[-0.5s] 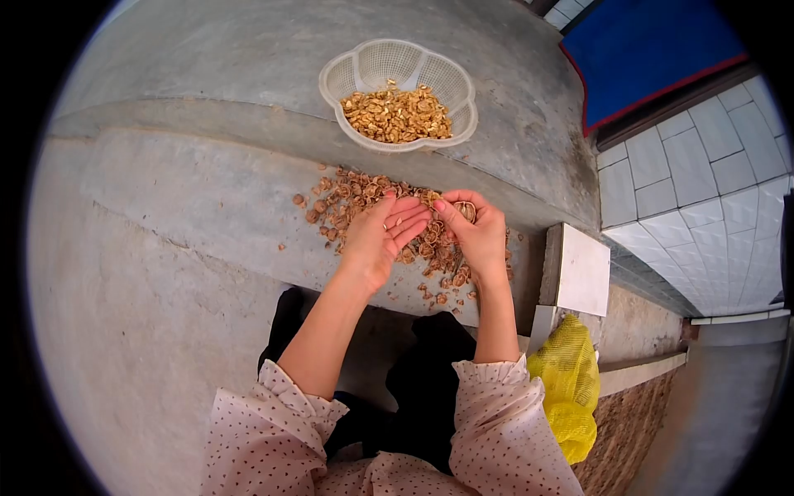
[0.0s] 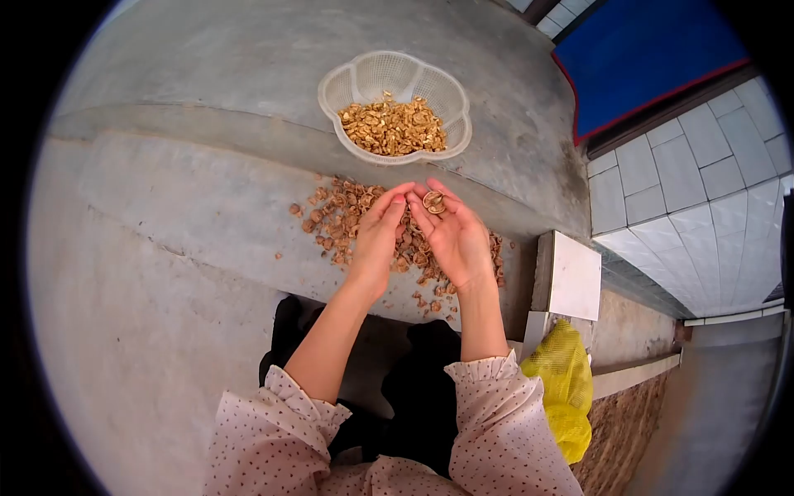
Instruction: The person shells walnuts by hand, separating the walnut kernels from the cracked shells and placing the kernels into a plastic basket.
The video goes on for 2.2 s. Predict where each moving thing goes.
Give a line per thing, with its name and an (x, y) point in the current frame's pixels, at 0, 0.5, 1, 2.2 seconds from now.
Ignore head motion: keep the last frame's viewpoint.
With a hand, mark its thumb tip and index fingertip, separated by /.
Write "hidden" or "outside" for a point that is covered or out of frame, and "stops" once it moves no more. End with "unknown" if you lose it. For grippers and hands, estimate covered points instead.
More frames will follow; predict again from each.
left hand: (402, 198)/(407, 184) (425, 205)/(431, 189) (423, 223)/(423, 200) (410, 200)/(421, 191)
right hand: (453, 188)/(435, 177) (449, 199)/(433, 198) (431, 203)/(423, 206) (418, 205)/(410, 208)

